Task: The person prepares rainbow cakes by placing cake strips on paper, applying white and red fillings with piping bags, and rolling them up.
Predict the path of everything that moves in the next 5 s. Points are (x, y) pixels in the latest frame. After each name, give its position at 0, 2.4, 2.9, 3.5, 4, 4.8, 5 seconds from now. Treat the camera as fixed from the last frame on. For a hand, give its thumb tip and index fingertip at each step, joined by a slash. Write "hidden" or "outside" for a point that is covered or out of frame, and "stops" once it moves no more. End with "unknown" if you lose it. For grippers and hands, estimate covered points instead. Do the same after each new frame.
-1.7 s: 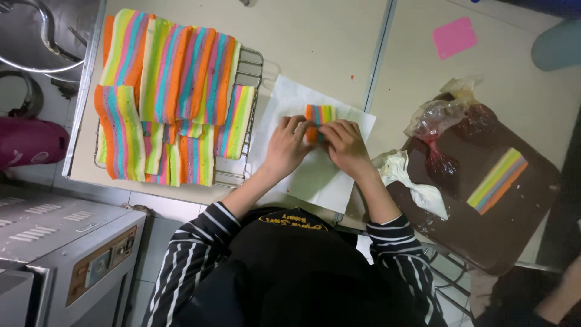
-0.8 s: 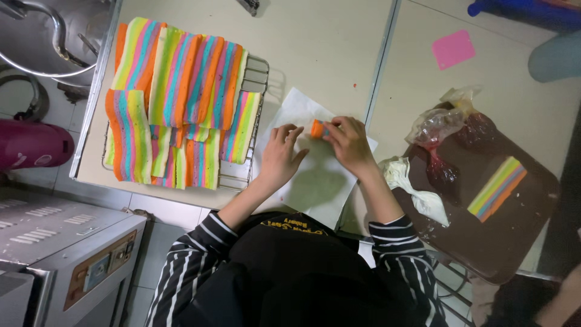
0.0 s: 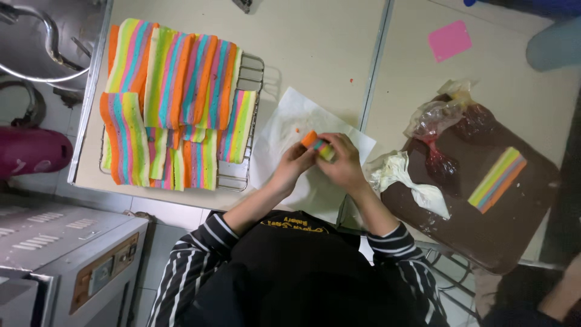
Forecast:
rainbow cake strip: (125, 138) (125, 138) (125, 138) (131, 126) (125, 146) (333, 122) (336, 144)
white paper sheet: (310, 156) (316, 148) stops
left hand: (314, 149)/(314, 142) (311, 170)/(314, 144) (153, 117)/(122, 101) (120, 109)/(88, 97) (101, 138)/(86, 134) (336, 162)/(341, 140) (311, 199)/(316, 187)
right hand: (317, 154)/(319, 137) (520, 199)/(524, 196) (357, 176)/(357, 171) (349, 174)/(349, 169) (346, 172)/(344, 168) (386, 191)/(381, 185) (416, 186)/(415, 182)

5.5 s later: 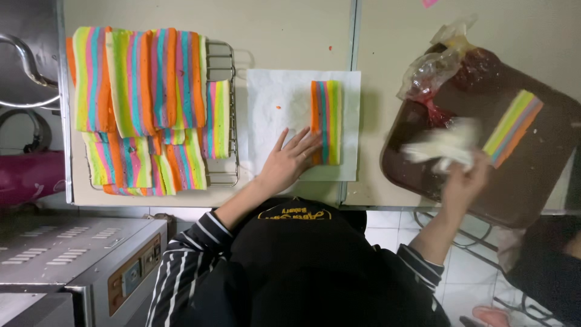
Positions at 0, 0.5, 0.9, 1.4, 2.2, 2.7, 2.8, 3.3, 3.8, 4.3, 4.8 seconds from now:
white cream piping bag: (442, 148) (392, 146) (387, 142) (387, 137) (422, 128) (422, 134) stops
red jam piping bag: (429, 98) (429, 98) (429, 98) (429, 98) (429, 98) (427, 93) (427, 94) (543, 179) (400, 147) stops
right hand: (458, 161)/(465, 150) (396, 138)/(372, 154) (382, 136)/(359, 152) (383, 133)/(360, 145) (411, 144)/(429, 157) (429, 113)/(443, 102) (427, 113)/(441, 107) outside/(558, 188) (414, 151)/(382, 154) (414, 150)/(384, 161) (422, 148)/(393, 162)

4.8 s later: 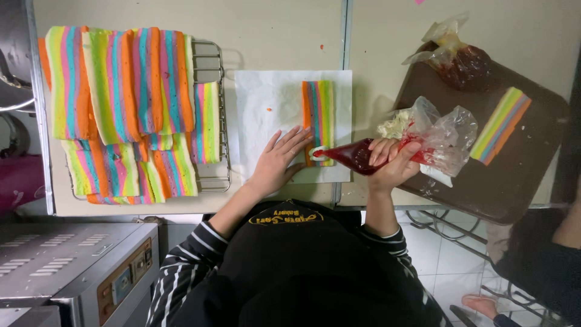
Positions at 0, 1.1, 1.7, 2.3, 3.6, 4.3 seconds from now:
rainbow cake strip: (319, 123) (319, 123) (319, 123) (318, 117) (320, 114) (318, 111)
red jam piping bag: (395, 153) (543, 146) (430, 97) stops
left hand: (305, 166)/(313, 137) (310, 168)/(311, 131) (319, 167)/(308, 124) (318, 158)/(316, 146) (318, 148)/(320, 140) (315, 149)/(315, 138)
right hand: (418, 150)/(389, 163) (538, 149)/(508, 128) (351, 156)/(357, 149) (340, 157)/(330, 155) (322, 148)/(324, 140) (333, 152)/(323, 139)

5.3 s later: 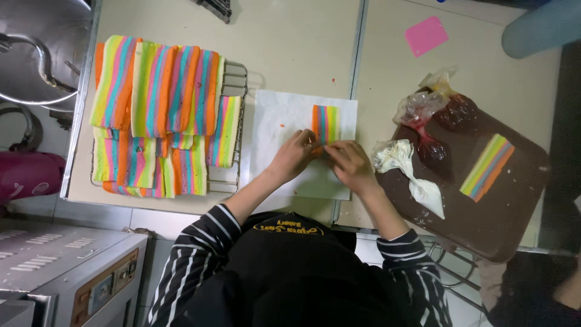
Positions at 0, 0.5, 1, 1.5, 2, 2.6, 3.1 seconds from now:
rainbow cake strip: (326, 129) (327, 127) (327, 123) (326, 121) (325, 117) (326, 113) (322, 116)
left hand: (318, 158)/(319, 146) (320, 150)/(323, 146) (317, 148)/(322, 138) (319, 144)/(321, 132) (318, 137)/(321, 129) (318, 130)/(321, 119) (305, 133)/(299, 121)
right hand: (327, 157)/(324, 149) (331, 153)/(328, 146) (330, 151)/(328, 139) (335, 143)/(328, 128) (334, 136)/(328, 126) (334, 130)/(324, 121) (324, 129)/(323, 112)

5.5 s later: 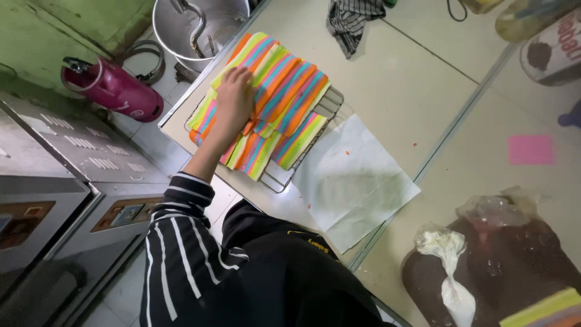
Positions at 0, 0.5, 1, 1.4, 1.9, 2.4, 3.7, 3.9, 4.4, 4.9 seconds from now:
rainbow cake strip: (261, 76) (270, 67) (272, 62) (241, 73) (299, 119) (350, 191) (363, 173) stops
white cream piping bag: (450, 275) (450, 275) (450, 275) (450, 275) (450, 275) (450, 275) (415, 214) (408, 215) (410, 218) (412, 207)
left hand: (256, 90)/(253, 75) (287, 72)/(281, 57) (278, 63)/(272, 43) (228, 65)/(233, 65) (287, 110)/(285, 112) (368, 156)/(368, 157) (328, 215)/(339, 203) stops

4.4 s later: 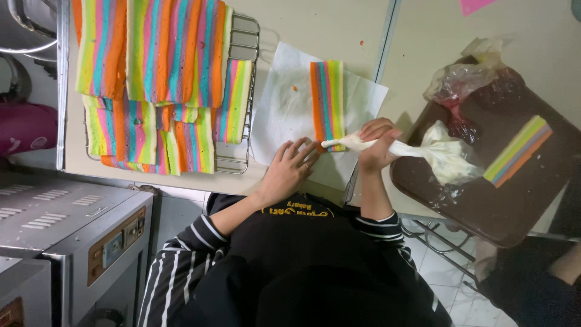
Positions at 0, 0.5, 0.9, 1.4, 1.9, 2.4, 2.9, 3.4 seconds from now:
white cream piping bag: (403, 148) (404, 139) (466, 128) (461, 163) (461, 163) (461, 163) (461, 163) hidden
red jam piping bag: (454, 104) (454, 104) (454, 104) (454, 104) (458, 101) (580, 192) (430, 150) (411, 145)
right hand: (400, 134)/(368, 142) (392, 123)/(363, 134) (420, 125)/(418, 133) (488, 117)/(499, 112) (447, 121)/(463, 115) outside (478, 149)/(433, 163) (435, 133)/(390, 157)

